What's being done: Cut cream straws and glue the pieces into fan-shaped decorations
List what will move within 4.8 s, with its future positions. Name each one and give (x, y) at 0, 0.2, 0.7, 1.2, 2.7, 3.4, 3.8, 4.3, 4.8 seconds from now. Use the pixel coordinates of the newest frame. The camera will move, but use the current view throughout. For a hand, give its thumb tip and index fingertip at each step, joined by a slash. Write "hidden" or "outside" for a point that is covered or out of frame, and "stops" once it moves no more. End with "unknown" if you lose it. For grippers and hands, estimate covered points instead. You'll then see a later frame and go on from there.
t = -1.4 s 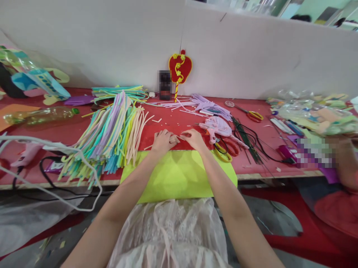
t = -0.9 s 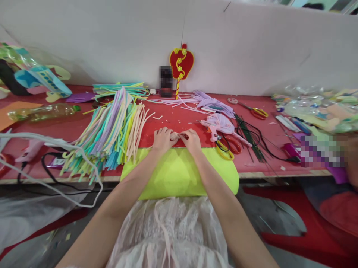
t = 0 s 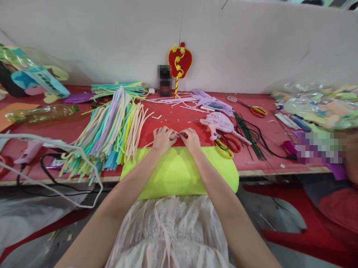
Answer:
pink hot glue gun: (212, 128) (212, 128) (212, 128) (212, 126) (195, 129) (196, 130) (198, 132) (200, 133) (202, 134)
right hand: (181, 135)/(180, 134) (181, 134)/(179, 134) (219, 128)/(222, 131) (213, 129)/(216, 131) (194, 138)/(198, 132) (195, 140)/(199, 134) (197, 142)/(201, 136) (199, 143)/(202, 137) (200, 144)/(205, 138)

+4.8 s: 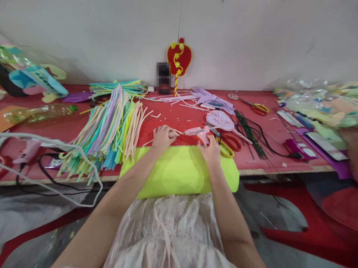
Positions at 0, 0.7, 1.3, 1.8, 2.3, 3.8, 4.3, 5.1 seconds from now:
pink hot glue gun: (201, 132) (207, 126) stops
right hand: (200, 142)/(205, 137) (189, 134)/(189, 131) (184, 136)/(182, 136) stops

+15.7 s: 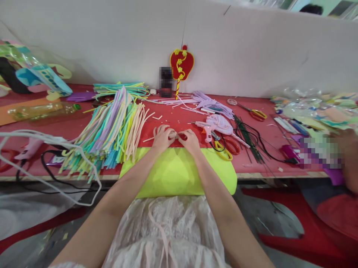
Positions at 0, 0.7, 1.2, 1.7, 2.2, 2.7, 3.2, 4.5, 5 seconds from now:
right hand: (179, 136)/(179, 134) (182, 135)/(179, 133) (181, 135)/(179, 133) (184, 134)/(182, 132) (186, 132)/(183, 131) (184, 132)/(181, 132) (182, 135)/(180, 134) stops

